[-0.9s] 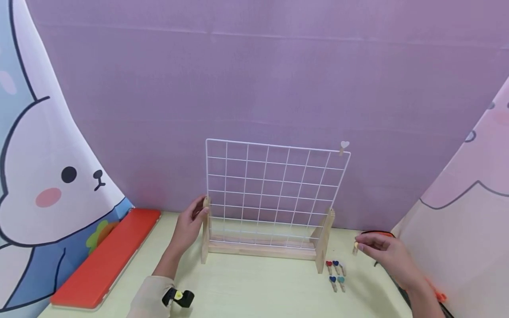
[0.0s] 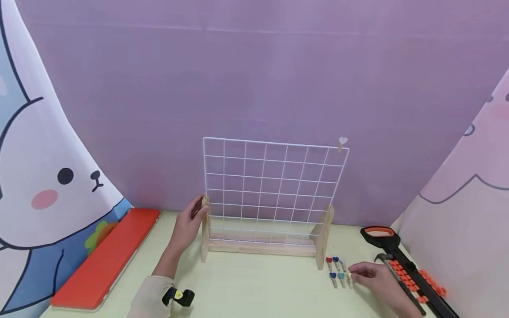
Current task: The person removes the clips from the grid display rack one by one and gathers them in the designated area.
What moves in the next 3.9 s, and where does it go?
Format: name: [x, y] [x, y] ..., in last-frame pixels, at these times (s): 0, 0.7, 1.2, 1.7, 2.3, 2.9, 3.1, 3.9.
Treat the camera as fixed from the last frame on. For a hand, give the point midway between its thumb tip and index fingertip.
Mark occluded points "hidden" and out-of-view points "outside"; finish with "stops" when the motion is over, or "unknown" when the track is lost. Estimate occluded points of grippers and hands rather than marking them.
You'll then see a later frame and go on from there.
right hand: [349, 274] [346, 275] [347, 276] [349, 275] [364, 230] [366, 188] [366, 176] unknown

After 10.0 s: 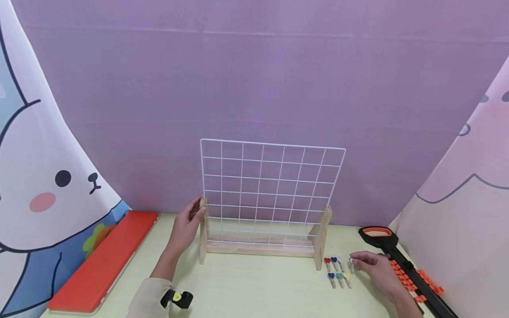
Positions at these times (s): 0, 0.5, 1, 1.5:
wooden clip with white heart: [352, 265] [354, 273] [358, 281] [357, 280]
right hand: [351, 259] [351, 266] [354, 275] [353, 276]

